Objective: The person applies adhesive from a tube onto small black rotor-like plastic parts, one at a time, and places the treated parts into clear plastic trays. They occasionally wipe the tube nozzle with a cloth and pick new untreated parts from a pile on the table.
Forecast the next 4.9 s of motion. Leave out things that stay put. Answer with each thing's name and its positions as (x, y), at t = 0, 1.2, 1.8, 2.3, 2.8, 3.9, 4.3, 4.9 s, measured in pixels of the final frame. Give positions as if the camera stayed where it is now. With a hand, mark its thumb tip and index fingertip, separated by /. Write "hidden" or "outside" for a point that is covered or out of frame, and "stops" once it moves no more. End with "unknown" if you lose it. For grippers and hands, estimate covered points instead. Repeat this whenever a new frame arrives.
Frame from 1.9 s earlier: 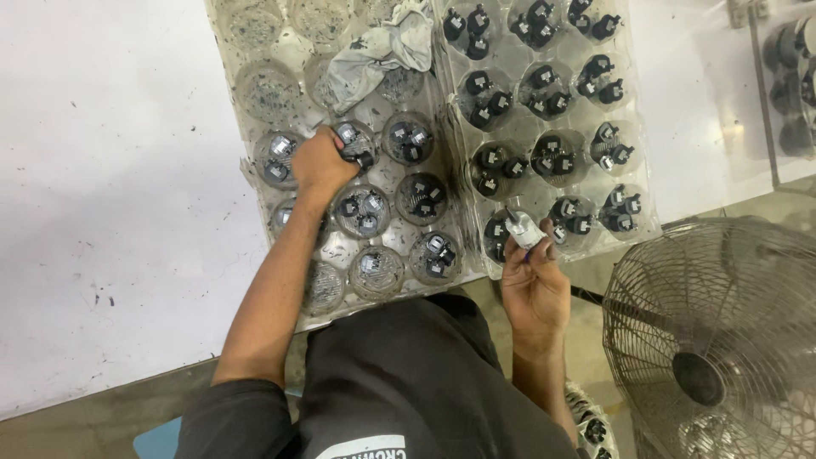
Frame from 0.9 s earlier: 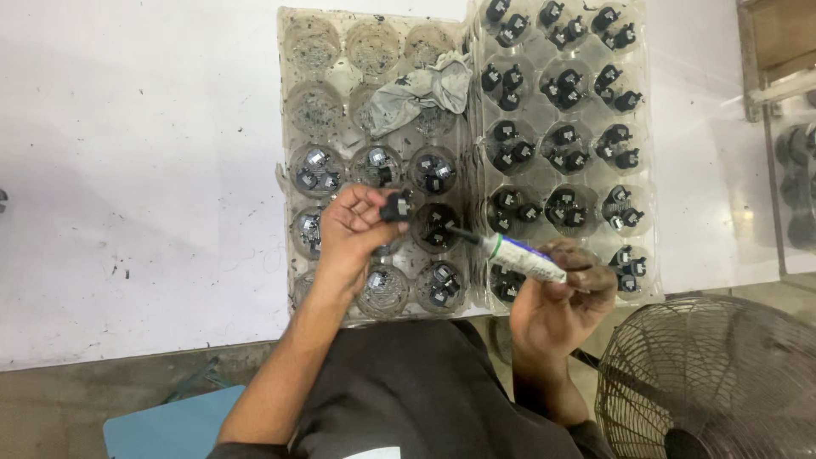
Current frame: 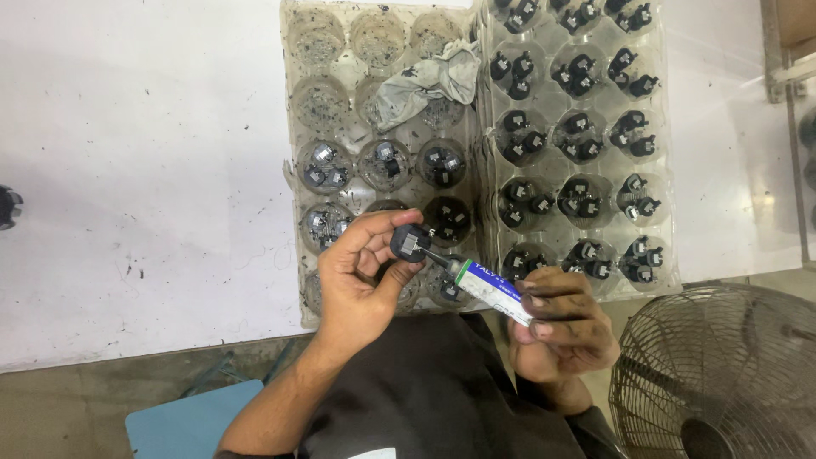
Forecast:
white and blue adhesive tube: (491, 289) (520, 248) (536, 290) (536, 241) (517, 303) (533, 290) (588, 254) (603, 269)
small black plastic rotor part: (409, 242) (421, 246) (433, 255) (441, 262) (446, 270) (412, 236) (365, 181) hidden
left hand: (418, 259)/(410, 217) (424, 265)/(421, 220) (420, 269)/(448, 237) (427, 273)/(453, 245) (435, 282)/(460, 254) (407, 255)/(413, 224) (373, 190)/(357, 174) (384, 178)/(389, 175)
right hand: (518, 325)/(539, 323) (565, 258)/(569, 242) (560, 318)/(577, 304) (566, 257)/(575, 228) (498, 319)/(545, 321) (533, 293)/(571, 298) (594, 260)/(624, 252) (609, 271)/(635, 263)

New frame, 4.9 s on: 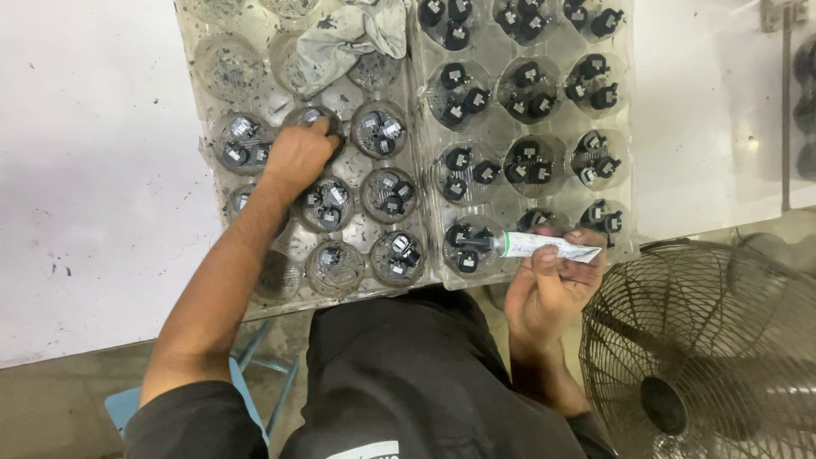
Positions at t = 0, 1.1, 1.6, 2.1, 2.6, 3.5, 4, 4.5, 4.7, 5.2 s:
white and blue adhesive tube: (542, 247) (405, 306) (385, 318) (377, 316) (377, 313) (389, 296) (393, 267) (489, 266) (500, 269) (512, 271)
small black plastic rotor part: (334, 133) (262, 301) (256, 306) (263, 290) (275, 276) (296, 276) (303, 253) (334, 143) stops
left hand: (326, 147)/(331, 144) (319, 280)/(291, 244) (306, 289)/(292, 246) (311, 285)/(295, 238) (315, 278)/(298, 230) (306, 285)/(332, 240) (305, 264)/(326, 227) (335, 156)/(334, 134) (336, 153)/(339, 129) (368, 130)/(372, 113)
right hand: (547, 249)/(575, 239) (402, 315)/(443, 316) (376, 330)/(413, 336) (370, 320)/(400, 336) (380, 320)/(401, 335) (386, 300)/(420, 317) (399, 271)/(425, 278) (487, 269)/(526, 278) (500, 271)/(537, 281) (515, 274)/(546, 286)

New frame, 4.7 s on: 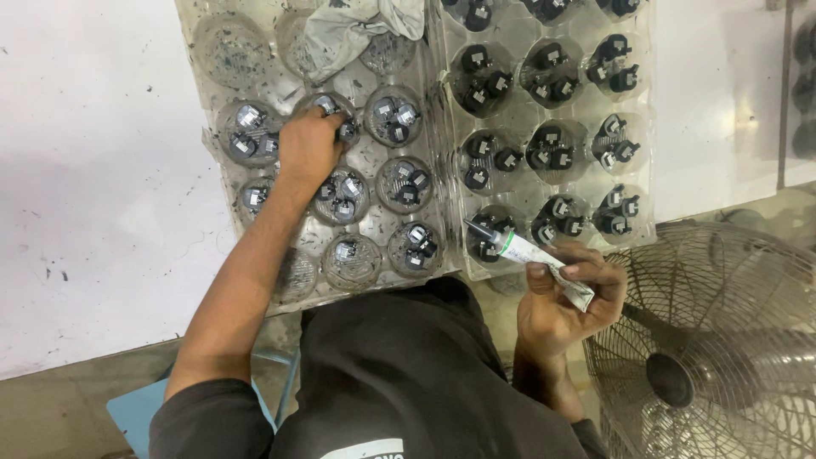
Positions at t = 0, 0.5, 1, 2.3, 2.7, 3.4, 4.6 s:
white and blue adhesive tube: (535, 260) (545, 261) (471, 241) (428, 266) (431, 267) (448, 277) (510, 254)
small black plastic rotor part: (385, 108) (389, 109) (360, 205) (340, 240) (341, 237) (373, 260) (380, 118)
left hand: (344, 142)/(347, 116) (376, 116)/(381, 98) (374, 220)/(357, 183) (359, 250)/(346, 213) (360, 247)/(345, 209) (376, 271)/(389, 233) (378, 133)/(372, 111)
right hand: (536, 262)/(574, 271) (548, 264)/(580, 275) (465, 245)/(496, 246) (440, 271)/(455, 292) (446, 275)/(459, 292) (465, 282)/(474, 304) (503, 256)/(533, 279)

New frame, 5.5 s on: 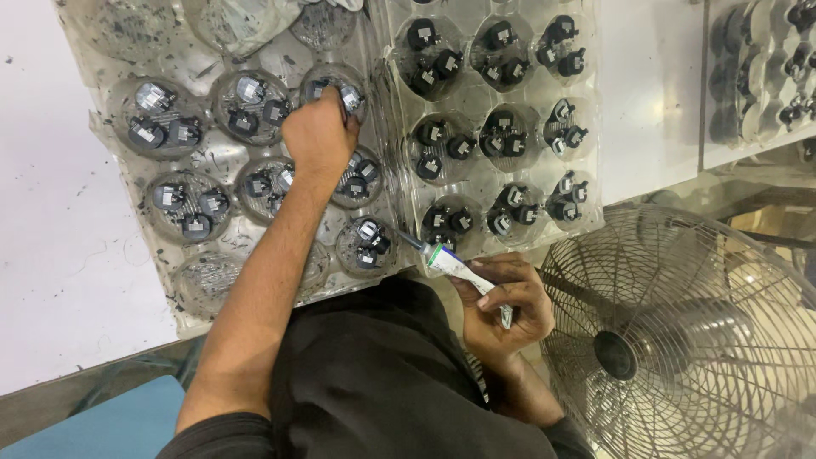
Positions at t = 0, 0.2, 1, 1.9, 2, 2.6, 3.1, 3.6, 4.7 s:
white and blue adhesive tube: (463, 273) (477, 274) (448, 280) (430, 280) (428, 281) (423, 277) (423, 289) (424, 326) (412, 320)
small black plastic rotor part: (348, 102) (341, 111) (322, 278) (319, 276) (322, 278) (328, 275) (333, 282) (324, 295) (313, 279)
left hand: (353, 119)/(332, 106) (355, 130)/(330, 115) (345, 277)/(323, 230) (332, 273)/(316, 230) (334, 275)/(320, 234) (337, 275)/(326, 234) (344, 282)/(332, 240) (343, 289)/(329, 249) (332, 285)/(319, 233)
right hand: (453, 277)/(488, 298) (472, 279)/(504, 299) (442, 287)/(481, 301) (421, 291)/(456, 296) (419, 291)/(454, 296) (422, 286)/(451, 293) (415, 294)/(451, 303) (428, 324)/(459, 355) (426, 332)/(445, 354)

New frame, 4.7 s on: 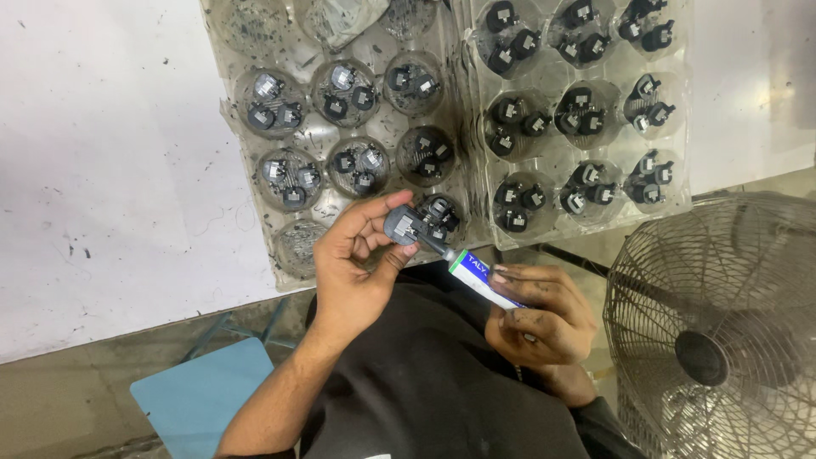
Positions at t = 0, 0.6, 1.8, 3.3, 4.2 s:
white and blue adhesive tube: (485, 280) (491, 270) (543, 224) (608, 204) (512, 251)
small black plastic rotor part: (403, 226) (413, 219) (457, 194) hidden (411, 103)
small black plastic rotor part: (426, 87) (426, 87) (426, 87) hidden (412, 196)
left hand: (411, 245)/(403, 195) (424, 238)/(415, 192) (442, 213)/(452, 190) (408, 88)/(406, 86) (421, 209)/(410, 165)
right hand: (497, 294)/(516, 312) (500, 281)/(521, 299) (552, 231)/(588, 248) (600, 209)/(637, 233) (508, 248)/(549, 279)

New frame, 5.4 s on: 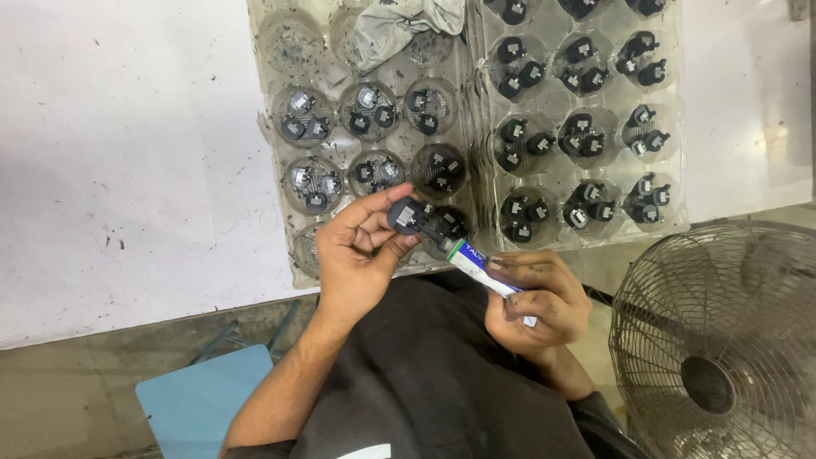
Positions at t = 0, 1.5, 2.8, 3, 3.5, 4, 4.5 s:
white and blue adhesive tube: (482, 269) (480, 261) (632, 206) (613, 202) (616, 218) (499, 149) (406, 166)
stained grey cloth: (405, 26) (405, 26) (405, 26) (405, 26) (413, 10) (404, 91) (289, 172)
small black plastic rotor part: (407, 215) (407, 227) (442, 110) stops
left hand: (413, 234)/(405, 189) (392, 242)/(416, 210) (337, 167)/(331, 157) (329, 178)/(323, 166) (364, 44)/(361, 2) (387, 99)/(379, 96) (341, 187)/(333, 159)
right hand: (491, 268)/(519, 301) (487, 260)/(518, 292) (629, 207)/(669, 231) (606, 203)/(645, 225) (616, 223)/(648, 242) (505, 154)/(526, 147) (405, 169)/(425, 161)

